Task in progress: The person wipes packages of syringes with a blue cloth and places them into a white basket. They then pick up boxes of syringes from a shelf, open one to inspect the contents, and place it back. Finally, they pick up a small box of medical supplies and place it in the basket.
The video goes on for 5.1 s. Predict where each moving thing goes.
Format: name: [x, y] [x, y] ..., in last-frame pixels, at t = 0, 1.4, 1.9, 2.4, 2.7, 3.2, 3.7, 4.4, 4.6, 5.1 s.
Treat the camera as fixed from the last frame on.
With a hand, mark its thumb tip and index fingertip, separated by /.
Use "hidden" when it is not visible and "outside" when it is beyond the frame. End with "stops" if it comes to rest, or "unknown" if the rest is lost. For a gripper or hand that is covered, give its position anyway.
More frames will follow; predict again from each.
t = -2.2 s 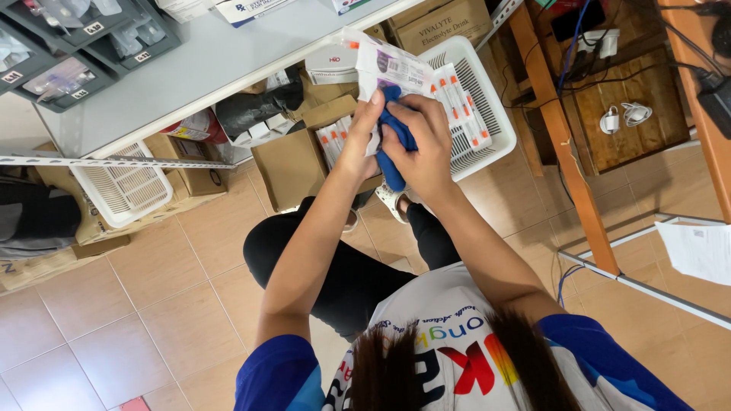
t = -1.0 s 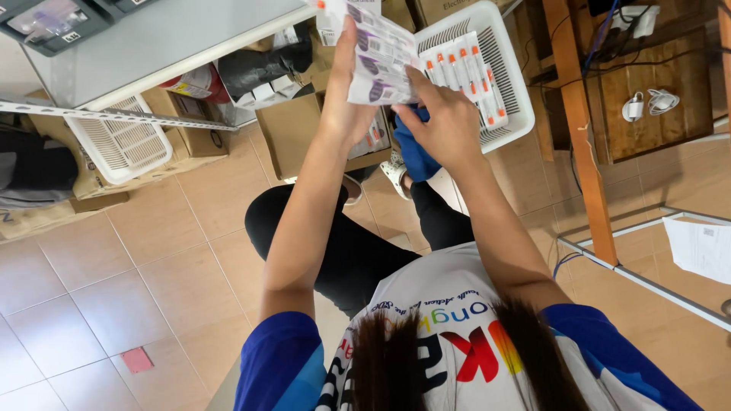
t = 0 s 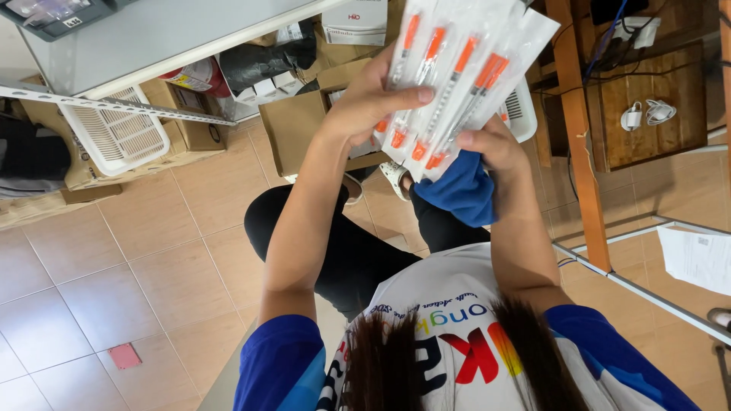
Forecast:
blue cloth: [461, 190] [470, 206] [437, 159] [399, 160] [413, 159] [435, 169] [472, 202] [510, 183] [448, 164] [431, 170]
bunch of wrapped syringes: [457, 80] [458, 108] [338, 66] [333, 48] [354, 76] [424, 82] [443, 112] [359, 76] [431, 86] [444, 87]
left hand: [430, 100]/[429, 44] [422, 138]/[445, 123] [346, 30]/[336, 19] [350, 37]/[323, 28] [357, 32]/[343, 21] [425, 98]/[417, 64] [420, 138]/[445, 122] [369, 71]/[369, 55] [420, 98]/[415, 74] [433, 87]/[433, 86]
right hand: [462, 138]/[444, 86] [475, 156]/[447, 138] [416, 103]/[422, 89] [373, 128]/[384, 116] [388, 120]/[382, 118] [418, 126]/[406, 96] [494, 153]/[481, 166] [574, 142]/[564, 152] [430, 118]/[427, 97] [422, 119]/[418, 80]

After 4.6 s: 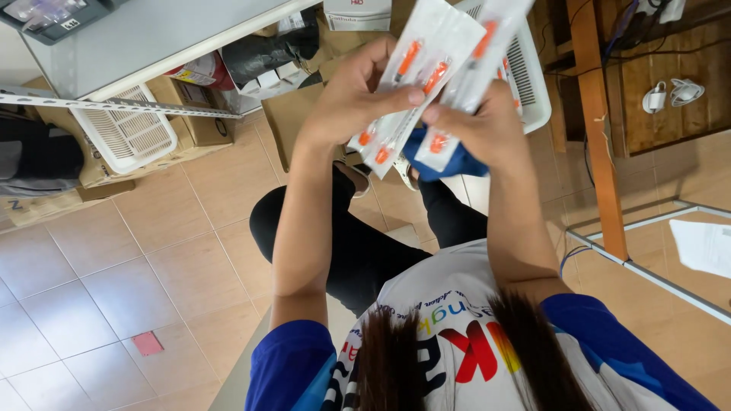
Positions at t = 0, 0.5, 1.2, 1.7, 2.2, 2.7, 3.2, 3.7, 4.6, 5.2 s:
blue cloth: [451, 162] [434, 169] [456, 139] [417, 169] [401, 177] [481, 154] [497, 143] [497, 147] [515, 153] [484, 170]
bunch of wrapped syringes: [434, 80] [448, 81] [397, 80] [372, 107] [364, 108] [358, 115] stops
small bundle of wrapped syringes: [513, 84] [513, 84] [513, 84] [513, 84] [513, 84] [513, 84] [530, 71] [507, 99] [533, 99] [445, 39]
left hand: [422, 96]/[416, 70] [434, 84]/[435, 82] [374, 46]/[382, 52] [382, 96]/[363, 93] [381, 133]/[359, 119] [443, 140]/[444, 126] [466, 133]/[463, 117] [465, 130]/[463, 121] [466, 124]/[465, 113] [454, 51]/[453, 40]
right hand: [433, 115]/[429, 93] [424, 116]/[420, 76] [413, 108]/[420, 87] [382, 143]/[386, 135] [383, 150]/[384, 149] [485, 116]/[487, 125] [506, 107]/[533, 80] [495, 113]/[513, 111] [505, 125]/[506, 119] [489, 114]/[471, 115]

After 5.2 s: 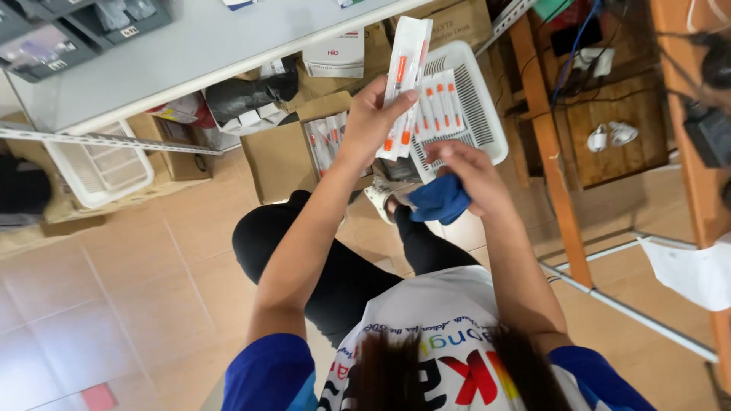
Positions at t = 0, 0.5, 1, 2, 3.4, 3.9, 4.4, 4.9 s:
blue cloth: [440, 200] [429, 101] [484, 85] [427, 110] [470, 120] [443, 139] [416, 155] [428, 136]
small bundle of wrapped syringes: [403, 87] [411, 71] [437, 114] [400, 60] [427, 113] [418, 126] [379, 103] [393, 97]
left hand: [413, 96]/[413, 86] [420, 108]/[421, 87] [441, 124]/[425, 114] [403, 78]/[397, 82] [412, 110]/[399, 90] [424, 106]/[423, 101] [370, 63]/[371, 64] [411, 114]/[407, 108]
right hand: [444, 151]/[430, 151] [418, 123]/[440, 82] [469, 85]/[469, 74] [408, 134]/[415, 110] [462, 115]/[467, 124] [435, 126]/[437, 116] [402, 151]/[409, 143] [415, 130]/[422, 113]

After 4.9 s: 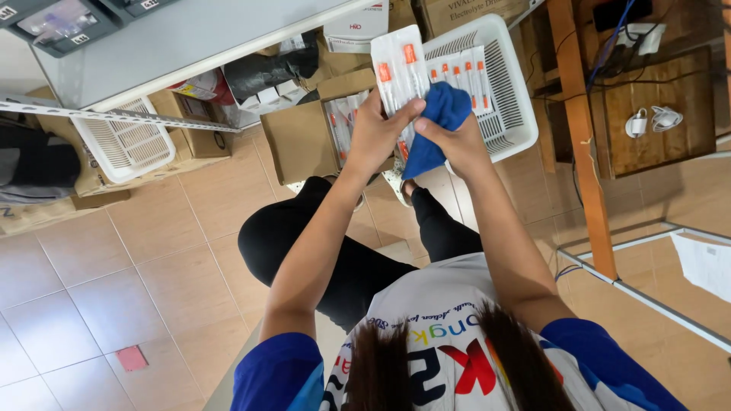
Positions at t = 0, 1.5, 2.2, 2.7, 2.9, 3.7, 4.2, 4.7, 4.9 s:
blue cloth: [437, 123] [402, 158] [488, 127] stops
small bundle of wrapped syringes: [402, 82] [352, 117] [344, 115] [344, 115] [344, 115] hidden hidden hidden hidden
strip of five wrapped syringes: [463, 78] [463, 78] [465, 58] [455, 60] [468, 61] [411, 109] [423, 114] [445, 87] [365, 96]
left hand: [420, 101]/[416, 95] [376, 151]/[366, 126] [421, 137]/[420, 123] [422, 130]/[423, 121] [418, 123]/[417, 116] [382, 123]/[379, 116] [394, 130]/[391, 118] [368, 101]/[376, 74] [354, 104]/[408, 90]
right hand: [425, 117]/[432, 100] [407, 146]/[407, 139] [468, 90]/[480, 82] [467, 83]/[483, 77] [471, 90]/[482, 83] [452, 141]/[445, 132] [464, 142]/[457, 129] [423, 143]/[424, 122] [351, 202]/[362, 146]

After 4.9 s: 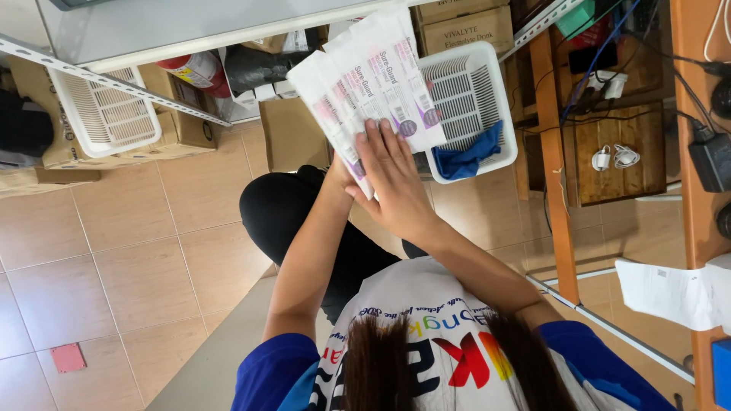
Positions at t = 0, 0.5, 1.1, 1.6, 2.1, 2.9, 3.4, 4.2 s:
strip of five wrapped syringes: [368, 91] [383, 83] [378, 100] [359, 112] [354, 100] [349, 111] stops
white and purple insulin syringe box: [314, 131] [314, 131] [314, 131] [314, 131] [314, 131] [314, 131] [321, 127] [332, 116]
left hand: [355, 100]/[405, 93] [351, 98]/[385, 85] [363, 103]/[350, 87] [352, 127]/[324, 117] [361, 151]/[354, 132] [285, 152]/[282, 153] [350, 159]/[340, 167] [334, 145]/[302, 143]
right hand: [346, 188]/[360, 136] [377, 168]/[390, 121] [396, 103]/[398, 91] [379, 120]/[384, 105] [359, 138]/[351, 122] [371, 172]/[368, 116] [375, 105]/[371, 65] [377, 106]/[365, 79]

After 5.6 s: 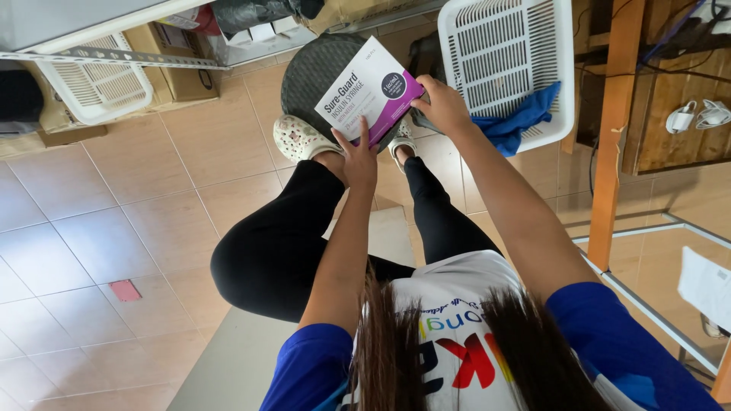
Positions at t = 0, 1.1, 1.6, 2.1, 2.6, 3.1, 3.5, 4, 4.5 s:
white and purple insulin syringe box: [369, 94] [371, 108] [364, 71] hidden hidden hidden hidden hidden hidden
left hand: [375, 146]/[361, 115] [343, 136]/[337, 126] [249, 189]/[240, 120] unknown
right hand: [411, 102]/[417, 82] [413, 123]/[417, 103] [463, 203]/[555, 100] unknown

